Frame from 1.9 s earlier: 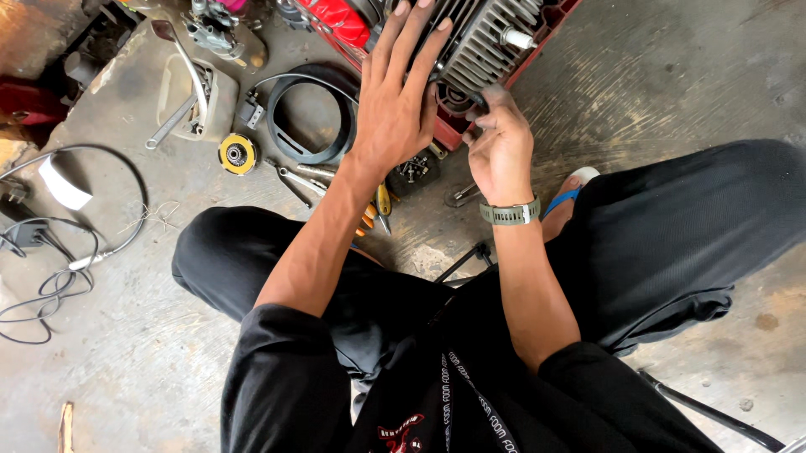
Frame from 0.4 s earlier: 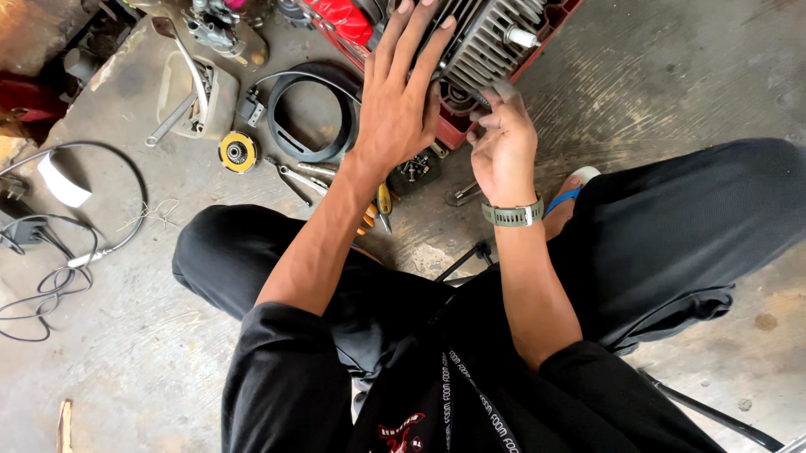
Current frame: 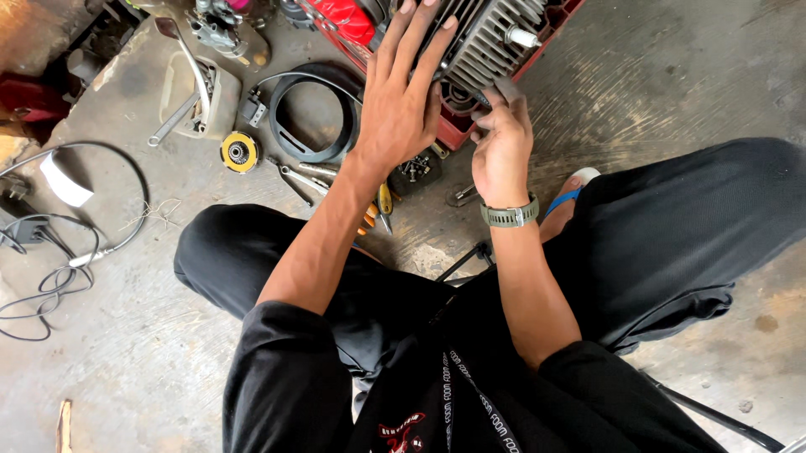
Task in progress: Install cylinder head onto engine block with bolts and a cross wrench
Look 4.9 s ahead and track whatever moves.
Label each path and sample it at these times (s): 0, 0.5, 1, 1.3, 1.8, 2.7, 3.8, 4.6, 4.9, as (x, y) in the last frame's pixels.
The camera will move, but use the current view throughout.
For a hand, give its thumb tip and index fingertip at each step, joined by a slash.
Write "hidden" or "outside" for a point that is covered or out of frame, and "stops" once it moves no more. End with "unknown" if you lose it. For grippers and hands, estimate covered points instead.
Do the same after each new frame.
left hand: (427, 80)/(449, 26) (433, 78)/(450, 25) (434, 78)/(450, 27) (432, 78)/(450, 26) (431, 78)/(448, 24) (429, 80)/(450, 26) (430, 79)/(450, 26) (389, 114)/(391, 101) (374, 141)/(384, 118)
right hand: (485, 117)/(493, 81) (487, 117)/(507, 83) (494, 120)/(516, 81) (488, 116)/(514, 81) (481, 121)/(509, 83) (478, 118)/(508, 86) (479, 120)/(513, 82) (436, 149)/(431, 155) (431, 165)/(424, 164)

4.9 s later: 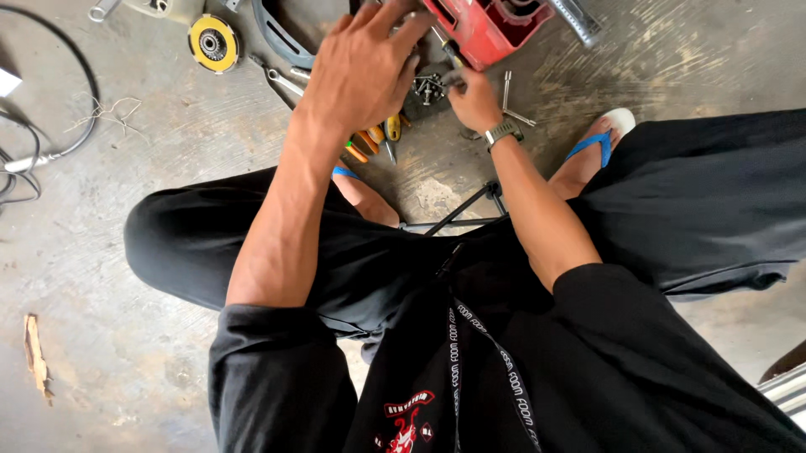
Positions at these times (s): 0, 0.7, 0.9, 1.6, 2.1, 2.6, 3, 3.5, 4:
left hand: (414, 45)/(436, 11) (410, 56)/(428, 20) (410, 60)/(429, 21) (410, 55)/(429, 21) (424, 55)/(440, 15) (491, 20)/outside outside outside outside
right hand: (452, 86)/(444, 84) (462, 99)/(454, 94) (459, 98)/(453, 91) (448, 98)/(443, 86) (470, 98)/(470, 93) (597, 58)/(591, 62) outside outside outside

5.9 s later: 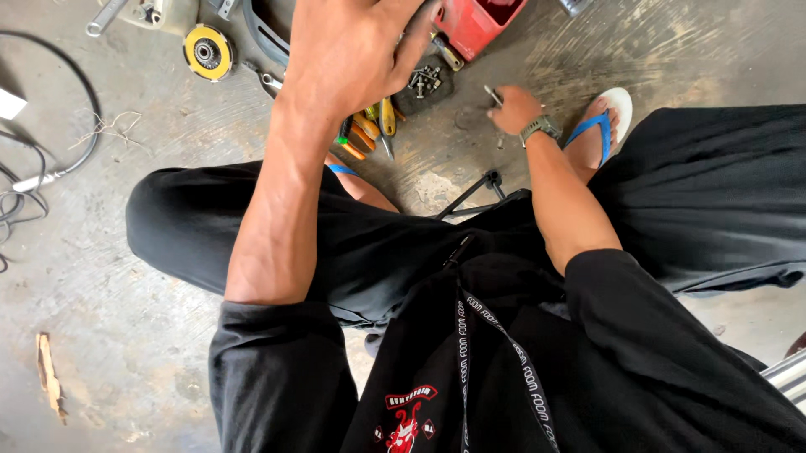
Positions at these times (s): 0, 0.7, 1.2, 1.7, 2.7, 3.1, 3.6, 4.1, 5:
Y-shaped metal socket wrench: (500, 109) (450, 87) (469, 109) (630, 34) outside outside outside outside outside
right hand: (487, 112)/(492, 101) (433, 88)/(451, 96) (465, 99)/(479, 103) (617, 27)/(617, 39) outside outside outside outside outside/(600, 13)

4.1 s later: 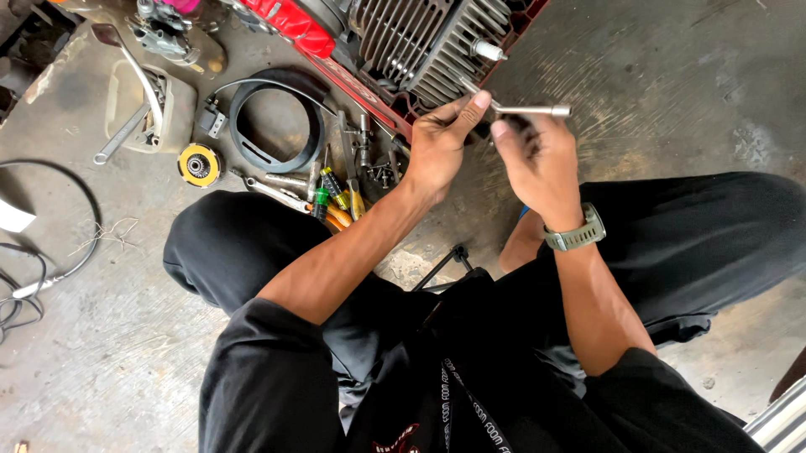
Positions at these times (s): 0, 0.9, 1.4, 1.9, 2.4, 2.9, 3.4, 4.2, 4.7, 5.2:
right hand: (492, 131)/(503, 114) (510, 109)/(496, 144) (491, 128)/(500, 117) (485, 132)/(522, 88) (518, 118)/(554, 84) (526, 111)/(540, 116) (506, 111)/(517, 154) (517, 122)/(531, 125) (489, 126)/(497, 100) (486, 131)/(512, 93)

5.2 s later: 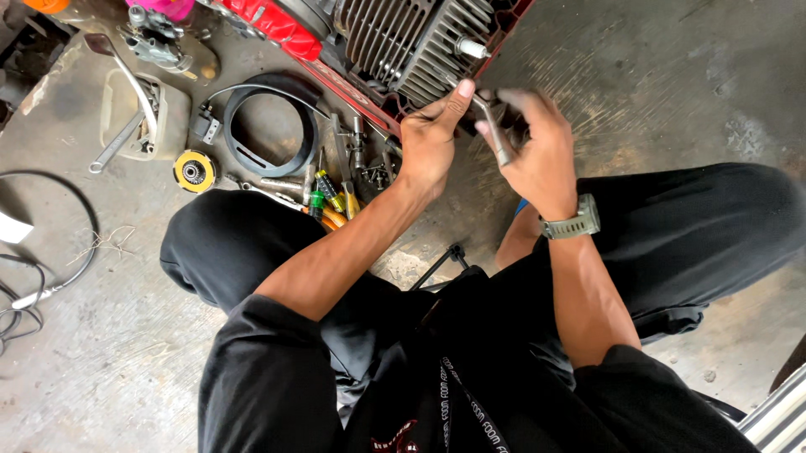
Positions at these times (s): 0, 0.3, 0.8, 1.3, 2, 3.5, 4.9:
Y-shaped metal socket wrench: (486, 107) (486, 104) (487, 108) (485, 106) (489, 104) (513, 55) (505, 54)
left hand: (469, 88)/(479, 90) (470, 93)/(473, 88) (469, 91)/(476, 88) (470, 90)/(480, 95) (469, 92)/(474, 86) (405, 57)/(440, 74) (401, 57)/(433, 63)
right hand: (475, 130)/(499, 92) (492, 107)/(503, 148) (480, 119)/(493, 109) (487, 133)/(504, 89) (487, 115)/(481, 98) (513, 57)/(513, 74) (511, 81)/(503, 38)

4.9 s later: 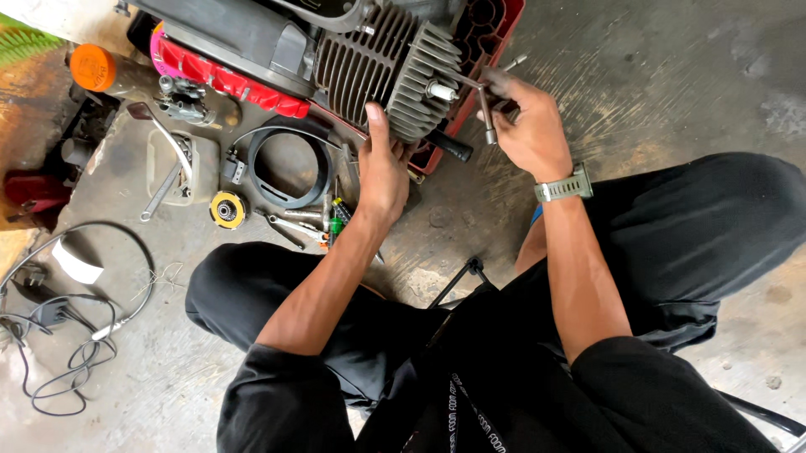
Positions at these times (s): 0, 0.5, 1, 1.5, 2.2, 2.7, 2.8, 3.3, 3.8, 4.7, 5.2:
left hand: (372, 114)/(412, 105) (371, 114)/(400, 105) (372, 113)/(402, 104) (370, 113)/(397, 103) (369, 113)/(394, 105) (373, 113)/(412, 107) (371, 113)/(410, 107) (370, 113)/(414, 112) (369, 113)/(413, 108) (372, 114)/(406, 142) (372, 114)/(418, 115)
right hand: (492, 109)/(478, 72) (486, 88)/(488, 104) (492, 99)/(486, 68) (483, 101)/(476, 90) (493, 95)/(490, 72) (481, 94)/(490, 122) (481, 92)/(481, 112) (488, 105)/(481, 76) (476, 97)/(480, 126) (480, 99)/(472, 105) (482, 90)/(507, 85)

